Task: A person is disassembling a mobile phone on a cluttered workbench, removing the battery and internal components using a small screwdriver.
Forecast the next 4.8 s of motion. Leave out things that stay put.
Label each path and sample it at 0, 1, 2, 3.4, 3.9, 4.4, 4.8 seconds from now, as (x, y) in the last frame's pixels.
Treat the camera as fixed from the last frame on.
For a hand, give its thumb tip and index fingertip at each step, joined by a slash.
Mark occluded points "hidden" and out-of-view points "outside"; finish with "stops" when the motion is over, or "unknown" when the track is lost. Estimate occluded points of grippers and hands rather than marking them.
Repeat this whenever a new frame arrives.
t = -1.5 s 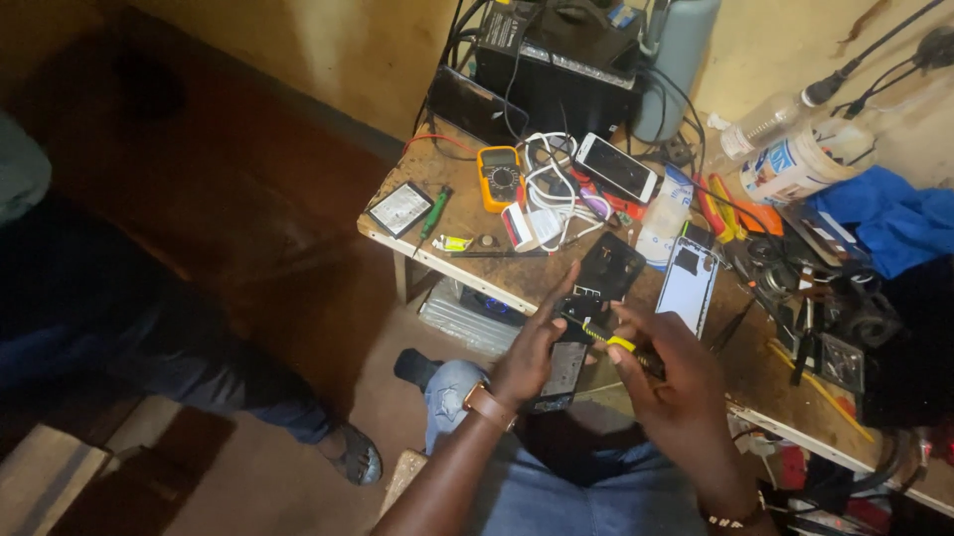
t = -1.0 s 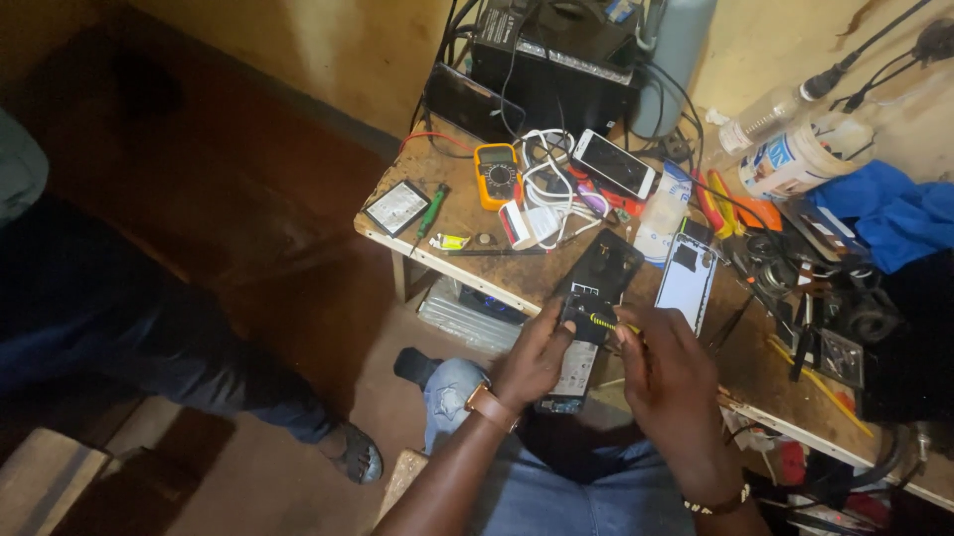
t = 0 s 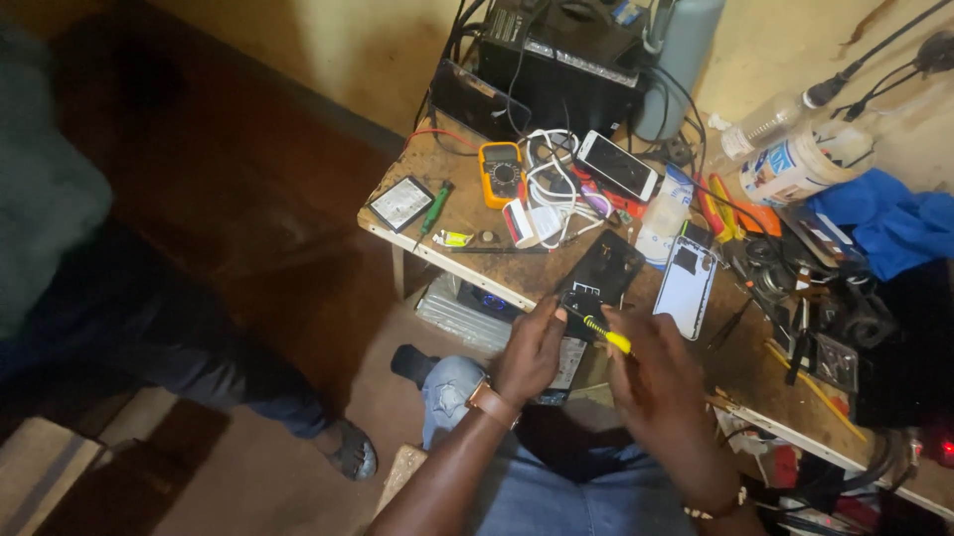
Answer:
dark smartphone with exposed battery: (566, 351) (572, 357) (573, 359) (569, 360) (570, 361) (520, 312) (512, 313)
yellow and black screwdriver: (616, 339) (612, 346) (620, 337) (620, 335) (621, 333) (662, 317) (647, 295)
left hand: (563, 309)/(578, 307) (560, 311)/(582, 304) (555, 315)/(579, 311) (557, 316)/(578, 311) (551, 317)/(568, 309) (505, 269)/(515, 266) (487, 276)/(502, 241)
right hand: (615, 351)/(604, 316) (602, 355)/(590, 330) (606, 338)/(602, 301) (599, 329)/(612, 297) (602, 322)/(620, 308) (672, 317)/(665, 309) (671, 277)/(644, 274)

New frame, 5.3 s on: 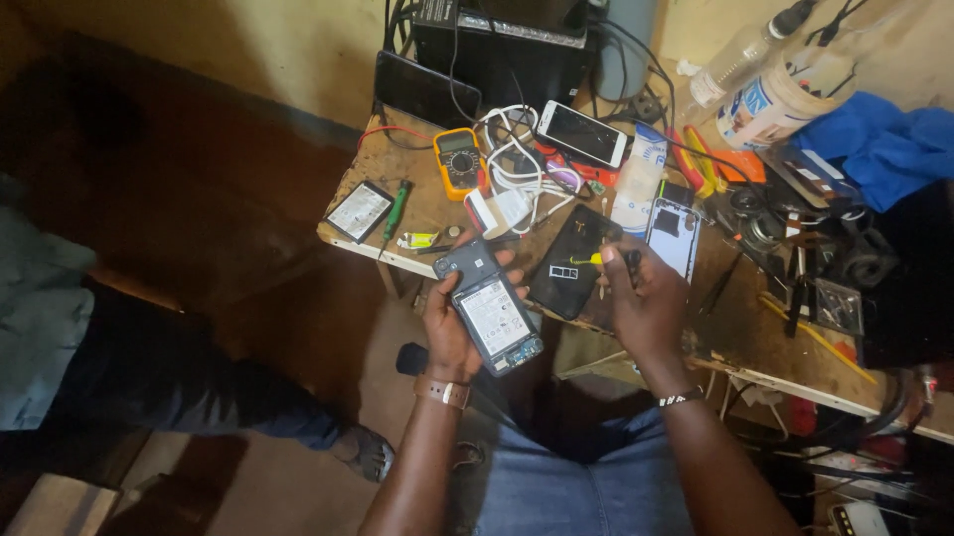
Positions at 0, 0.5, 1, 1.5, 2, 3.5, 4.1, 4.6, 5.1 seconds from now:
dark smartphone with exposed battery: (487, 307) (489, 308) (512, 317) (542, 356) stops
yellow and black screwdriver: (598, 259) (588, 257) (656, 270) (672, 292) (652, 297) (646, 301) (640, 300) stops
left hand: (454, 274)/(469, 232) (455, 274)/(469, 234) (459, 270)/(494, 233) (526, 309)/(559, 260) (504, 301)/(568, 263) (502, 299)/(572, 277) (501, 298)/(573, 275) (500, 297)/(573, 277) (504, 300)/(561, 262)
right hand: (611, 247)/(605, 246) (600, 250)/(596, 246) (686, 266)/(663, 266) (708, 287)/(680, 288) (685, 289)/(660, 289) (675, 296)/(655, 294) (668, 295)/(651, 291) (659, 302)/(645, 299) (656, 297)/(647, 293)

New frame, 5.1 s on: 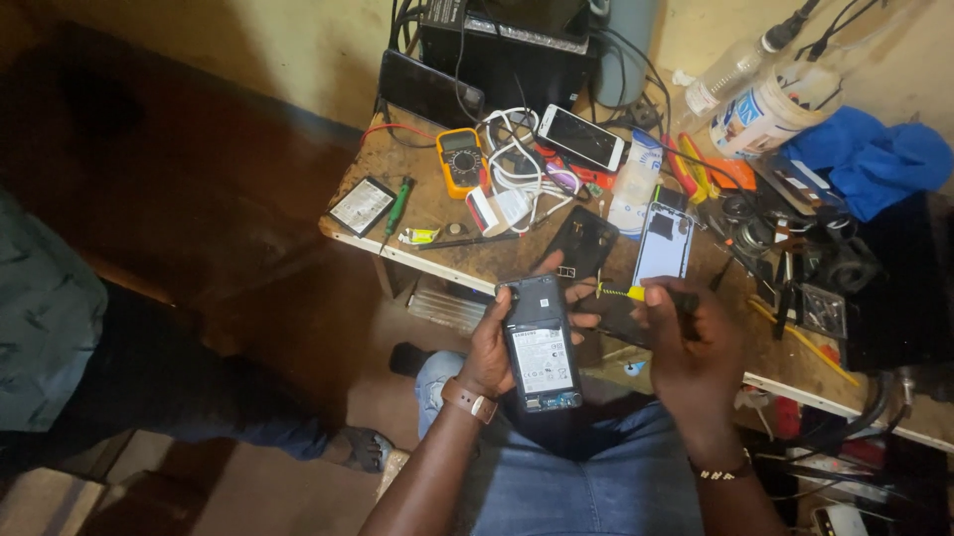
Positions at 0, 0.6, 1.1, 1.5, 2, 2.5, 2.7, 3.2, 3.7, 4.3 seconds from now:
yellow and black screwdriver: (637, 293) (627, 297) (615, 300) (611, 310) (619, 307) (621, 298) (619, 295) (609, 296) stops
left hand: (508, 293)/(562, 258) (531, 309)/(566, 258) (533, 311)/(569, 260) (529, 300)/(562, 260) (537, 306)/(562, 258) (534, 303)/(558, 257) (537, 302)/(559, 257) (537, 303)/(556, 259) (539, 302)/(560, 258) (519, 303)/(536, 284)
right hand: (656, 291)/(647, 286) (645, 299)/(640, 287) (631, 304)/(631, 289) (608, 318)/(619, 314) (599, 308)/(612, 287) (591, 291)/(607, 282) (609, 296)/(607, 275) (599, 306)/(596, 259) (602, 292)/(600, 273) (608, 309)/(595, 279)

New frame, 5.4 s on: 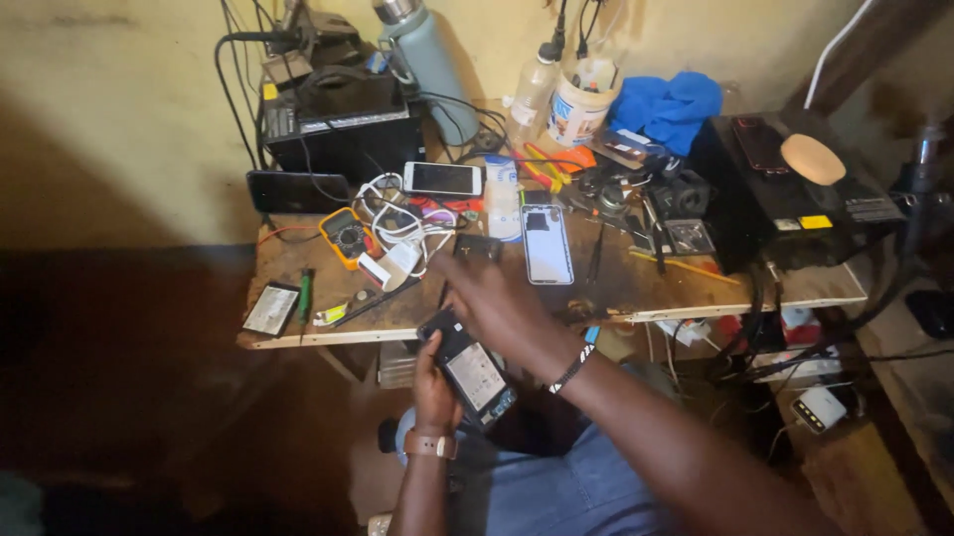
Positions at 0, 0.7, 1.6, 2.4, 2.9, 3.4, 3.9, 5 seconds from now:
dark smartphone with exposed battery: (468, 369) (485, 365) (493, 372) (484, 374) (475, 366) (479, 369) (486, 338) (463, 329)
yellow and black screwdriver: hidden hidden hidden hidden (479, 304) (489, 304) (496, 267) (482, 254)
left hand: (433, 337)/(446, 326) (442, 337)/(448, 328) (462, 334)/(467, 332) (457, 345)/(474, 341) (447, 315)/(468, 309) (447, 334)/(467, 318) (455, 303)/(488, 293) (407, 297)/(451, 264)
right hand: (456, 300)/(433, 266) (471, 320)/(418, 266) (462, 341)/(442, 312) (442, 324)/(413, 307) (469, 323)/(455, 287) (492, 321)/(459, 274) (498, 285)/(468, 270) (489, 270)/(460, 256)

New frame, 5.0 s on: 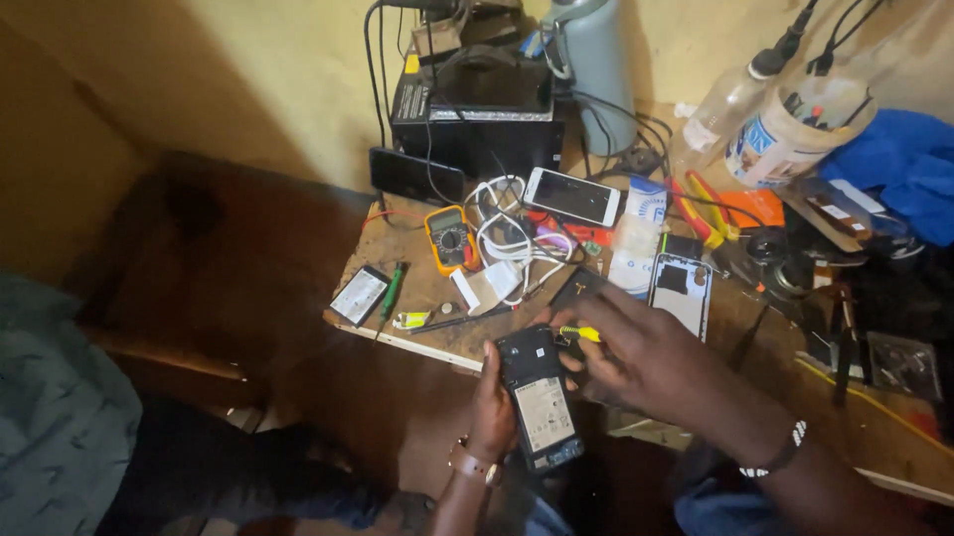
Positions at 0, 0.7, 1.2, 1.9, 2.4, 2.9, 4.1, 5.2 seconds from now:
dark smartphone with exposed battery: (540, 399) (552, 412) (534, 408) (538, 392) (503, 378) (478, 365) (527, 398) (523, 394)
yellow and black screwdriver: (589, 333) (595, 353) (561, 356) (556, 329) (648, 284) (570, 317) (605, 299) (593, 311)
left hand: (487, 342)/(549, 313) (501, 343)/(566, 321) (477, 334)/(555, 324) (483, 342)/(544, 313) (440, 334)/(503, 298) (417, 338)/(471, 288) (464, 334)/(548, 314) (459, 336)/(547, 314)
right hand: (591, 354)/(559, 329) (596, 381)/(573, 320) (552, 378)/(535, 327) (554, 319)/(571, 322) (624, 287)/(640, 257) (584, 321)/(575, 305) (616, 290)/(620, 288) (609, 313)/(608, 307)

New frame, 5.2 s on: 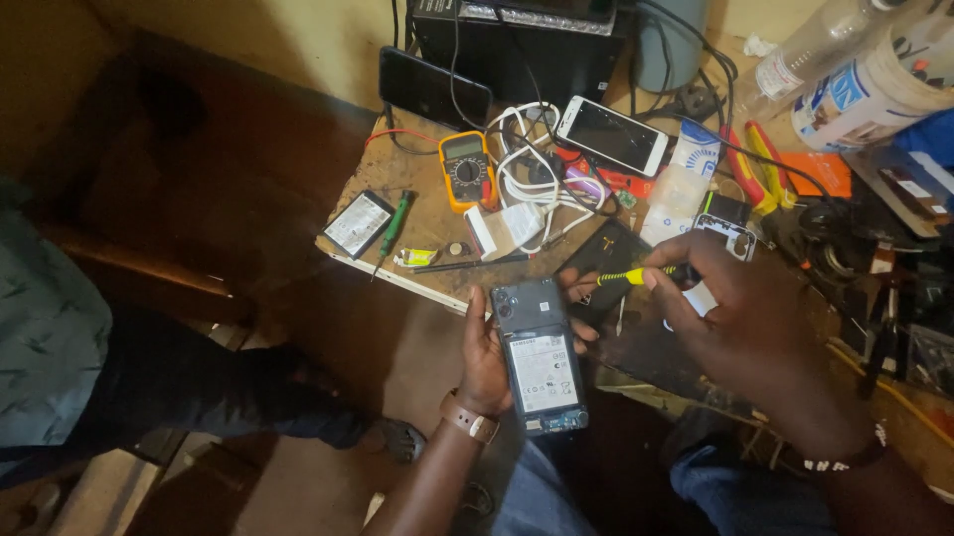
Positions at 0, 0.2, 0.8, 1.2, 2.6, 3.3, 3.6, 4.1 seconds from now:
dark smartphone with exposed battery: (540, 357) (541, 357) (544, 360) (548, 361) (551, 359) (554, 367) stops
yellow and black screwdriver: (637, 277) (631, 280) (631, 283) (592, 303) (576, 331) (587, 334) (593, 337) (581, 337)
left hand: (474, 286)/(576, 272) (477, 286)/(578, 273) (497, 286)/(545, 241) (499, 288)/(550, 244) (508, 293)/(539, 240) (515, 298)/(527, 242) (521, 302)/(536, 243) (511, 297)/(528, 241)
right hand: (657, 281)/(655, 274) (650, 291)/(646, 279) (653, 287)/(649, 276) (615, 318)/(604, 298) (570, 356)/(587, 336) (584, 355)/(559, 275) (567, 349)/(565, 296) (584, 349)/(551, 316)

